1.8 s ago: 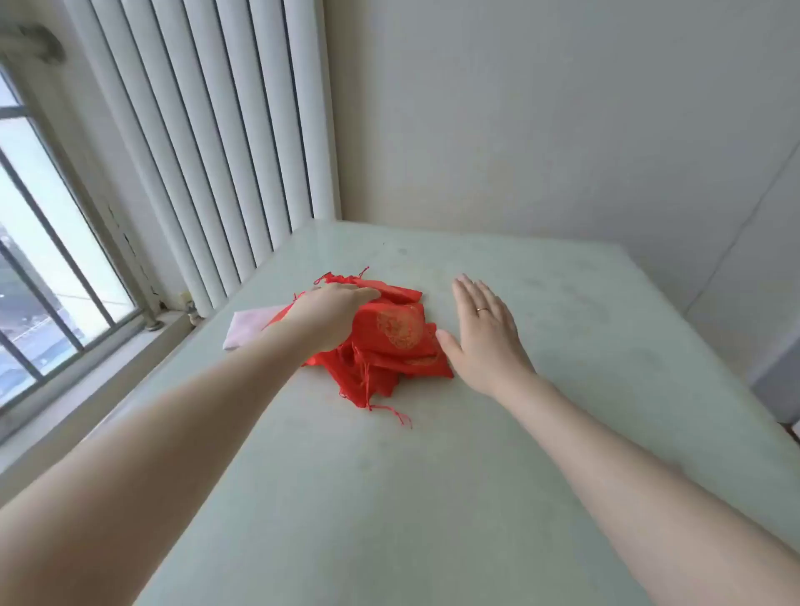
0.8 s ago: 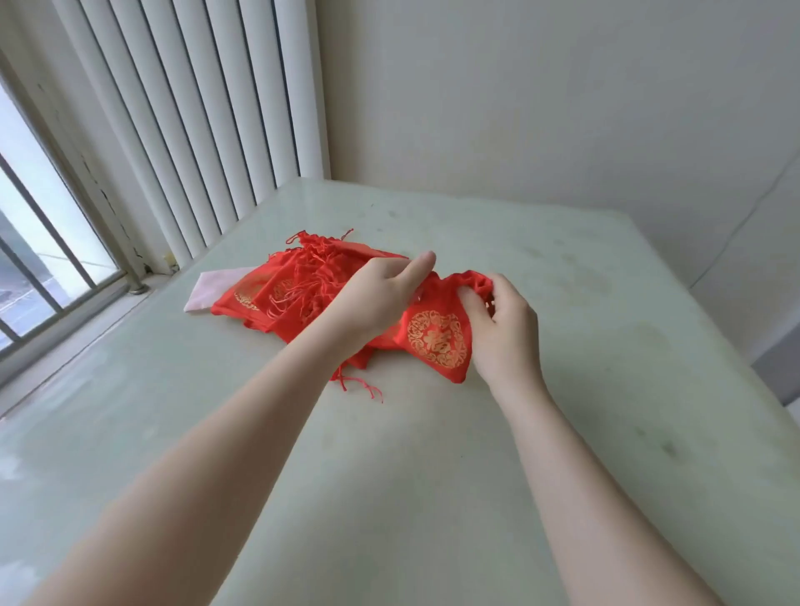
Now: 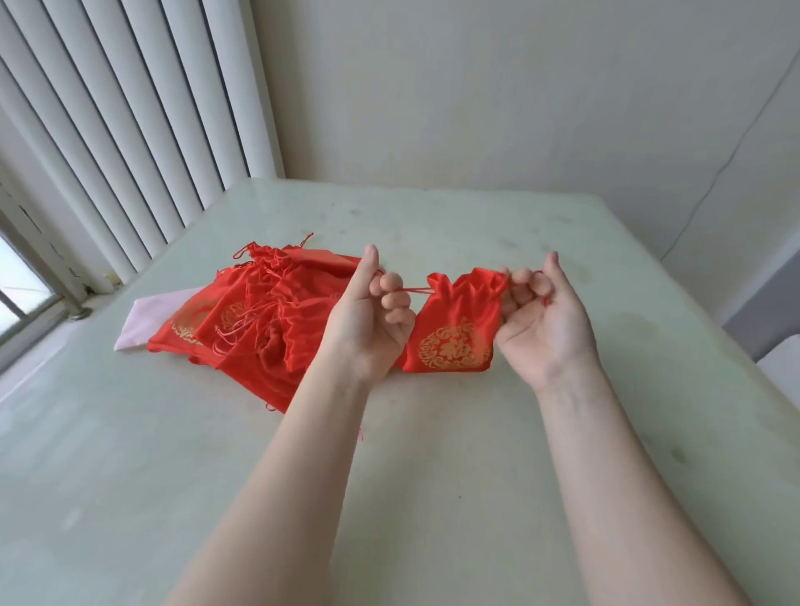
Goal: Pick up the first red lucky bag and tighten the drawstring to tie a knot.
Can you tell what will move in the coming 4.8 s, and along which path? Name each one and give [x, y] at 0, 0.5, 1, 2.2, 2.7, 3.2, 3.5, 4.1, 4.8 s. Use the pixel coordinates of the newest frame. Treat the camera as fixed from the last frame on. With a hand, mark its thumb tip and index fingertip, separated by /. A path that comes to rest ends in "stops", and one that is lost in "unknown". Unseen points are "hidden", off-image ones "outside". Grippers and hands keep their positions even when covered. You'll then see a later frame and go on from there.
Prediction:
red drawstring bag with gold emblem: [456, 325] [457, 335] [437, 400] [442, 383] [458, 406] [451, 415] [441, 408] [449, 404] [438, 391]
left hand: [376, 247]/[371, 284] [345, 240]/[357, 267] [395, 310]/[408, 318] [433, 356]/[443, 376] [456, 397]/[452, 421] [451, 387]/[458, 423] [438, 373]/[435, 414] [441, 391]/[445, 394] [438, 384]/[443, 387]
right hand: [548, 251]/[553, 295] [559, 245]/[558, 260] [413, 356]/[411, 382] [456, 355]/[444, 373] [465, 340]/[464, 340] [455, 360]/[446, 306] [444, 389]/[438, 389] [450, 380]/[453, 390] [440, 391]/[443, 400]

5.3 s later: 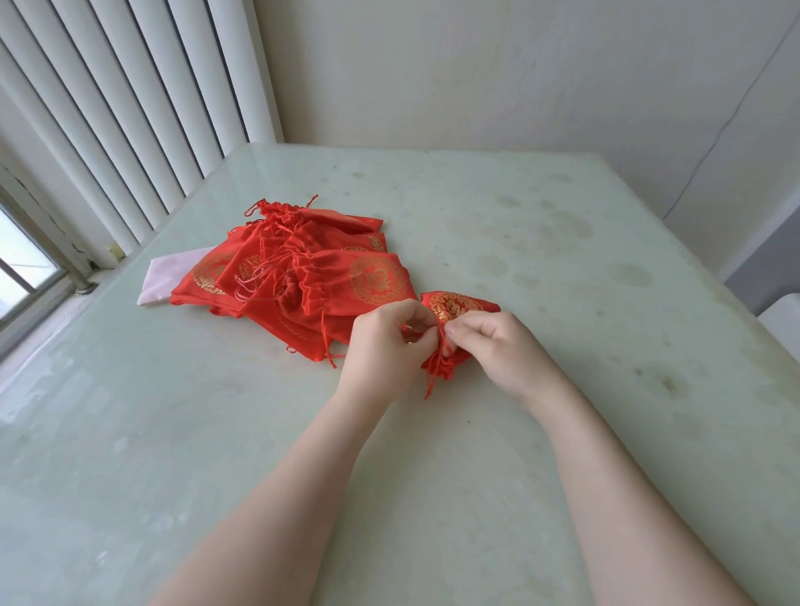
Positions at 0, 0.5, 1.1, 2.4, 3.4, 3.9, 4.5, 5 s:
red drawstring bag with gold emblem: [450, 322] [452, 326] [462, 317] [461, 324] [454, 306] [446, 309] [449, 317] [454, 313]
left hand: [429, 330]/[436, 327] [441, 333]/[439, 328] [404, 289]/[399, 322] [454, 321]/[456, 329] [461, 329]/[457, 351] [457, 326]/[462, 340] [444, 320]/[438, 318] [435, 329]/[433, 318]
right hand: [442, 327]/[444, 356] [458, 337]/[453, 339] [513, 287]/[523, 301] [488, 309]/[478, 297] [465, 310]/[443, 307] [457, 314]/[455, 308] [448, 325]/[452, 314] [455, 327]/[448, 329]

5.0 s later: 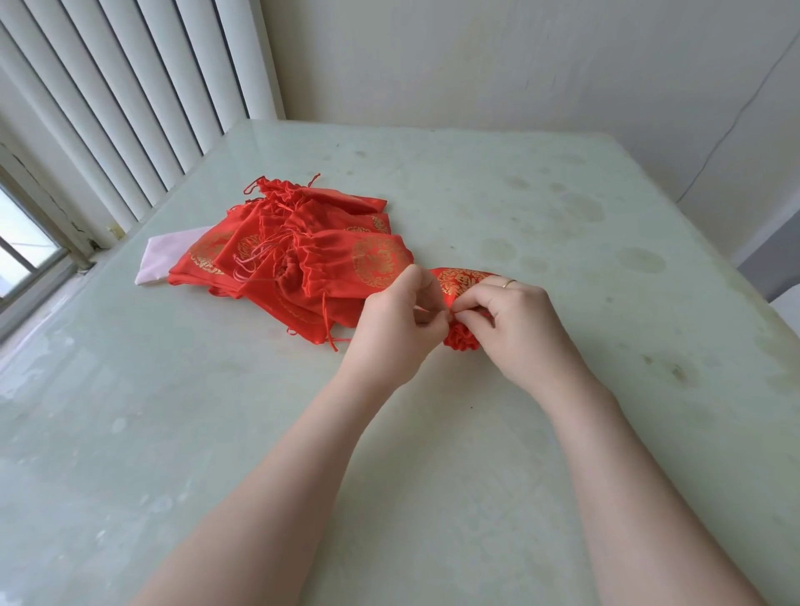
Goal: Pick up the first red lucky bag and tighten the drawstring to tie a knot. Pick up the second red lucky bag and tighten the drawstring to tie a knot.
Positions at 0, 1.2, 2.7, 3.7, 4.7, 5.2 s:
red drawstring bag with gold emblem: [460, 296] [464, 295] [594, 263] [611, 267] stops
red drawstring bag with gold emblem: [358, 262] [358, 262] [358, 262] [413, 261] [475, 265] [490, 285]
left hand: [439, 313]/[437, 301] [427, 305]/[427, 311] [508, 282]/[523, 277] [403, 246]/[419, 217] [420, 241]/[409, 276] [415, 251]/[438, 264]
right hand: [460, 311]/[452, 313] [495, 307]/[501, 291] [607, 226]/[620, 207] [412, 263]/[433, 205] [484, 271]/[504, 271] [575, 228]/[580, 257]

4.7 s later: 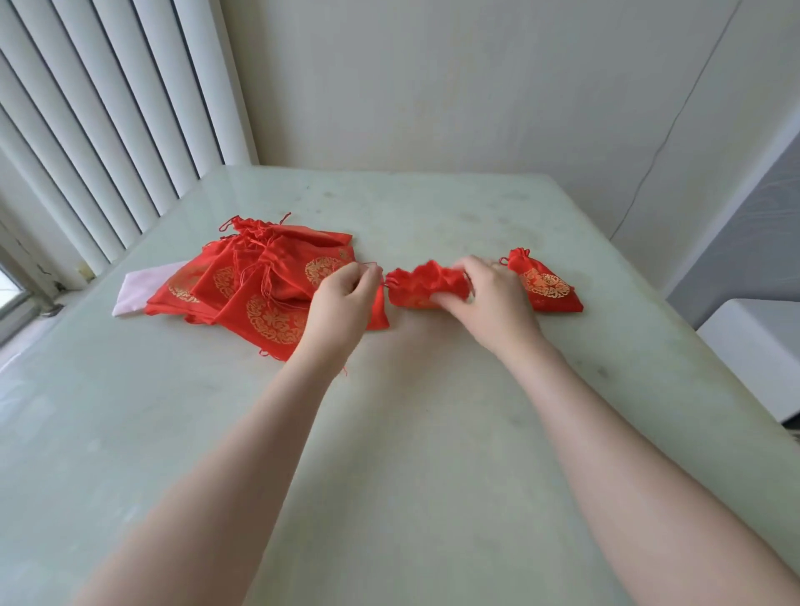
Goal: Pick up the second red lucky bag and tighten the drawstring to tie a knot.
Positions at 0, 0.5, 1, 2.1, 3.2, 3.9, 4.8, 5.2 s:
red drawstring bag with gold emblem: [426, 286] [439, 302] [374, 326] [420, 310] [423, 322] [414, 332] [420, 343] [421, 343]
left hand: [376, 265]/[367, 296] [373, 274]/[392, 285] [276, 279]/[283, 297] [381, 314]/[373, 315] [330, 304]/[327, 314] [398, 300]/[400, 293] [418, 344]/[424, 355] [431, 343]/[416, 370]
right hand: [434, 291]/[451, 290] [504, 251]/[507, 274] [528, 290]/[528, 302] [399, 347]/[417, 338] [483, 295]/[497, 314] [423, 308]/[417, 319] [429, 295]/[423, 289] [441, 288]/[437, 271]

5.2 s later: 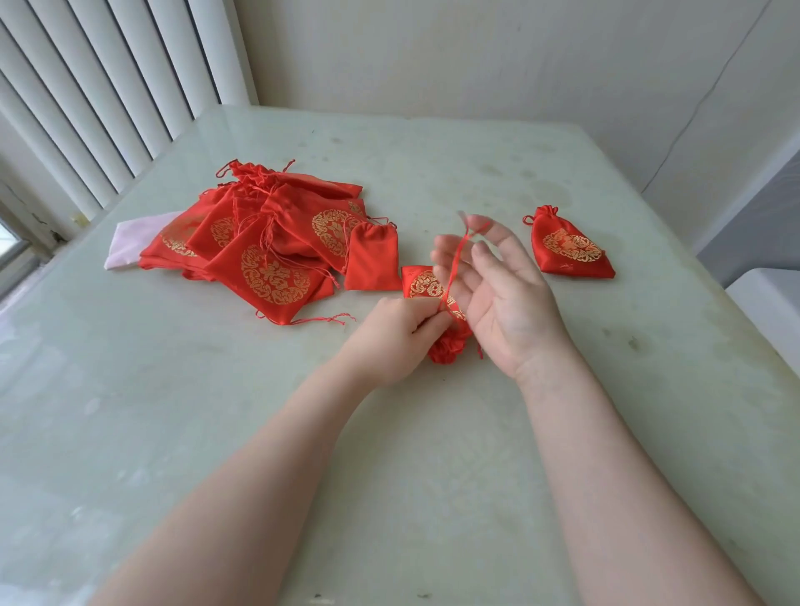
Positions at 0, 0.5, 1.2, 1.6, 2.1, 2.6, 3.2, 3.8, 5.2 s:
left hand: [451, 309]/[433, 338] [439, 297]/[448, 326] [427, 286]/[439, 314] [430, 290]/[433, 302] [428, 301]/[430, 295] [424, 286]/[419, 285] [433, 291]/[427, 292] [391, 260]/[391, 289] [430, 294]/[435, 307]
right hand: [466, 248]/[464, 228] [434, 296]/[436, 306] [440, 294]/[449, 310] [451, 288]/[445, 312] [437, 303]/[437, 311] [433, 297]/[431, 302] [485, 268]/[476, 281] [483, 257]/[478, 266] [469, 253]/[454, 256]

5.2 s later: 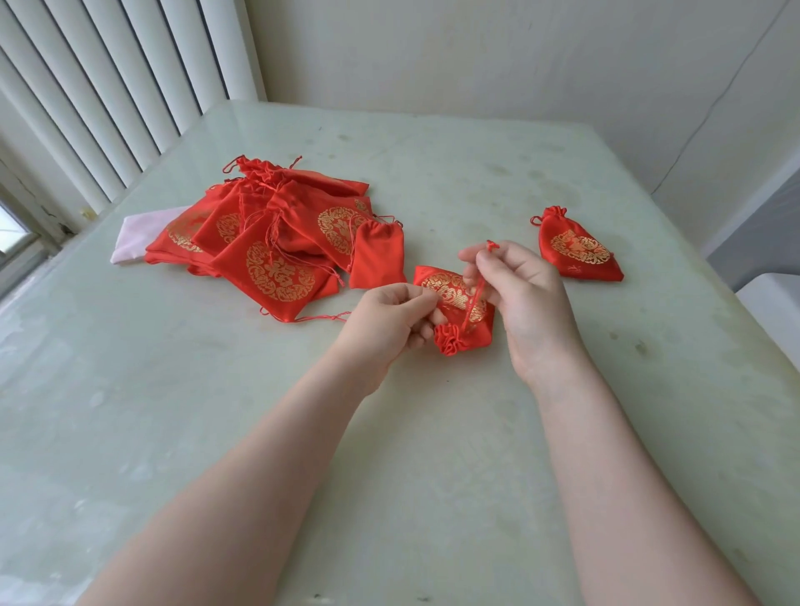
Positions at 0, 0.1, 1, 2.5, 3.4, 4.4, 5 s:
left hand: [435, 294]/[440, 308] [438, 304]/[446, 313] [441, 291]/[441, 309] [440, 310]/[437, 314] [427, 305]/[428, 303] [422, 285]/[424, 288] [435, 285]/[441, 288]
right hand: [476, 253]/[460, 256] [464, 255]/[448, 257] [445, 299]/[435, 315] [427, 362]/[442, 368] [436, 308]/[435, 313] [438, 297]/[429, 295] [444, 297]/[444, 300]

